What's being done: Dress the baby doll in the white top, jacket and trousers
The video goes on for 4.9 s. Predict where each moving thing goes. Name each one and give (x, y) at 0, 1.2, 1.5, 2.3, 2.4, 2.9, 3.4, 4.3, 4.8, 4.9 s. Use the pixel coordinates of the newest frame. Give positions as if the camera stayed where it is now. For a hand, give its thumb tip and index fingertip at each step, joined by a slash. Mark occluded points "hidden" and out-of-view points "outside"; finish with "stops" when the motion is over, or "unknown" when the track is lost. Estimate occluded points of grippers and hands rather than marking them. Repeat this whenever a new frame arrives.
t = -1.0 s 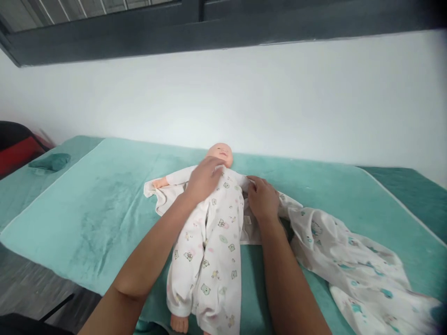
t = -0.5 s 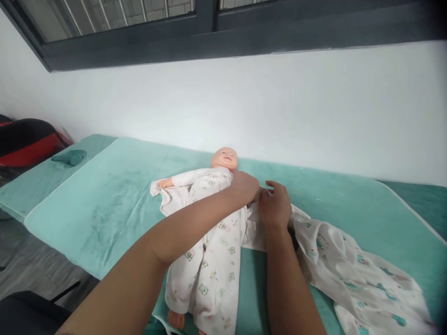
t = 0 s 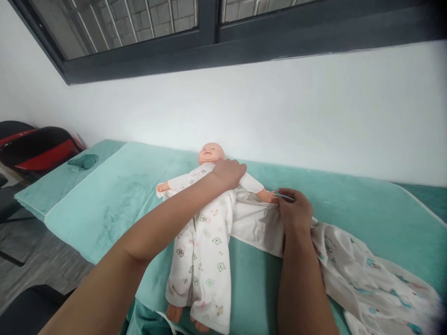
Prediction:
white bear-print baby trousers: (203, 249) (203, 251) (202, 249) (206, 240) (208, 240) (205, 254) (205, 259) (202, 269) (204, 272) (204, 273)
left hand: (231, 177)/(237, 171) (209, 189)/(204, 190) (204, 187)/(198, 193) (199, 184)/(196, 192) (200, 182)/(200, 188) (197, 228)/(192, 208) (192, 225)/(190, 219) (184, 283)/(184, 241) (194, 320)/(191, 255) (194, 315)/(192, 253)
right hand: (275, 196)/(277, 191) (220, 192)/(229, 199) (222, 199)/(242, 209) (220, 208)/(227, 214) (225, 206)/(229, 210) (225, 222)/(230, 220) (225, 240)/(225, 234) (208, 311)/(223, 250) (205, 312)/(222, 255) (206, 310)/(220, 261)

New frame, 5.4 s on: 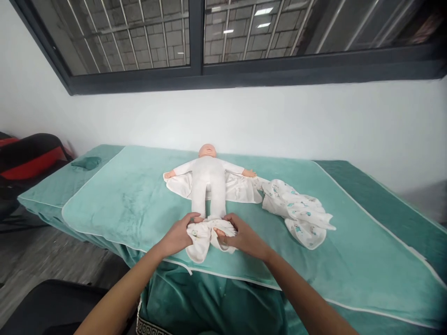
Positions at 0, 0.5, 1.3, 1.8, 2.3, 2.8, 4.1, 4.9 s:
baby doll: (208, 177) (208, 177) (208, 177) (208, 177) (208, 177) (208, 177) (167, 165) (159, 168)
white bear-print baby trousers: (208, 236) (197, 272) (180, 236) (189, 213) (172, 194) (189, 184) (176, 205) (187, 216)
white bear-print baby top: (237, 188) (237, 188) (237, 188) (237, 188) (237, 188) (237, 188) (237, 188) (219, 189)
left hand: (203, 241)/(202, 216) (156, 297)/(185, 276) (174, 198)/(166, 182) (169, 178)/(162, 177) (172, 128)/(169, 126) (190, 176)/(187, 171) (161, 164)/(163, 170) (195, 193)/(205, 184)
right hand: (219, 234)/(222, 225) (213, 223)/(218, 221) (183, 193)/(198, 193) (213, 179)/(237, 176) (185, 153)/(202, 149) (190, 137)/(195, 139) (170, 145)/(173, 146) (206, 197)/(203, 195)

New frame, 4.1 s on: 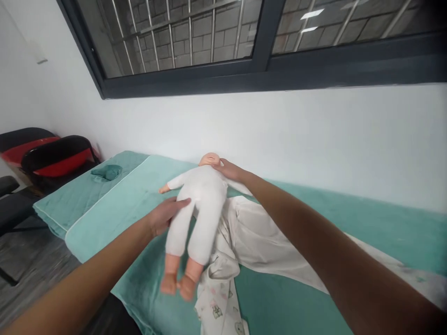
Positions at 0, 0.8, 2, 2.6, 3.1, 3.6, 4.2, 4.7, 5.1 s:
baby doll: (201, 197) (189, 199) stops
white bear-print baby trousers: (218, 288) outside outside hidden hidden hidden hidden hidden hidden
white bear-print baby top: (262, 237) (312, 280) outside hidden hidden hidden hidden hidden hidden
white teal-print baby jacket: outside outside outside outside outside outside hidden (318, 316) (322, 319)
left hand: (195, 199)/(195, 204) (249, 261)/(269, 247) outside unknown
right hand: (207, 165)/(209, 165) (272, 277)/(262, 264) outside outside outside unknown

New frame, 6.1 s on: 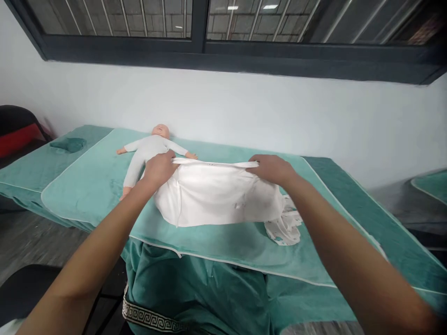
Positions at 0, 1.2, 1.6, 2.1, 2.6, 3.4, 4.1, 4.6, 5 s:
baby doll: (148, 152) (148, 152) (148, 152) (148, 152) (148, 152) (153, 155) (190, 169) (211, 183) (210, 186)
white teal-print baby jacket: (215, 194) (205, 186) (205, 189) (205, 189) (205, 189) (205, 189) (205, 189) (205, 189) (189, 184)
left hand: (176, 161)/(174, 158) (196, 173)/(193, 168) (187, 208)/(190, 196) (146, 256)/(150, 242) (63, 307)/(60, 312) (139, 172)/(136, 169) (179, 178)/(178, 171) (197, 188)/(199, 188) (183, 177)/(186, 175)
right hand: (246, 169)/(249, 165) (214, 178)/(212, 172) (213, 213)/(210, 201) (209, 250)/(205, 233) (200, 253)/(194, 236) (165, 140)/(174, 139) (195, 140)/(200, 138) (209, 153)/(212, 150) (184, 167)/(187, 166)

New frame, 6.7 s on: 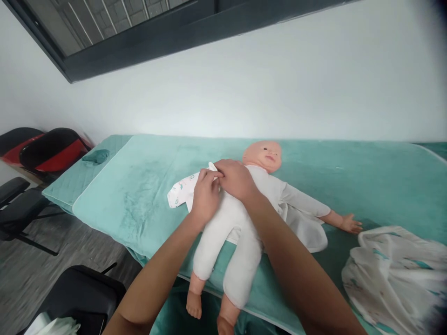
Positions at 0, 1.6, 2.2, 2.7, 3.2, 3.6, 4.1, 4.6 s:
baby doll: (239, 210) (233, 205) (233, 205) (233, 205) (231, 203) (228, 203) (230, 199) (224, 195)
white teal-print baby jacket: (199, 191) (220, 189) (216, 199) (214, 197) (215, 197) (265, 213) (276, 220) (274, 218)
left hand: (217, 180)/(225, 177) (239, 220)/(255, 207) (183, 204)/(182, 190) (164, 188)/(166, 174) (159, 189)/(160, 179) (159, 185)/(161, 180) (270, 181)/(290, 172) (262, 175)/(272, 171)
right hand: (220, 171)/(213, 174) (255, 191)/(256, 176) (254, 190)/(257, 177) (256, 192)/(257, 178) (302, 185)/(305, 188) (318, 169)/(301, 176) (295, 179)/(289, 176) unknown

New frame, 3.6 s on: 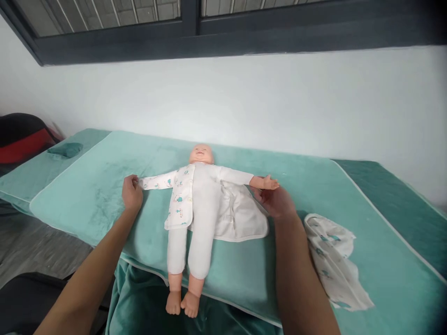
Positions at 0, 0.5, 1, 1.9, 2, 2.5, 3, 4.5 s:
baby doll: (197, 200) (197, 195) (194, 192) (188, 191) (188, 191) (192, 194) (193, 202) (193, 202)
white teal-print baby jacket: (227, 209) (236, 216) (234, 213) (230, 208) (231, 207) (228, 205) (207, 193) (195, 198)
left hand: (134, 183)/(137, 178) (230, 181)/(245, 174) (225, 176)/(233, 173) (228, 179)/(231, 170) (231, 179)/(232, 169) (236, 181)/(236, 176) (203, 162)/(201, 162) (164, 193)/(163, 191)
right hand: (264, 173)/(255, 179) (250, 181)/(246, 179) unknown

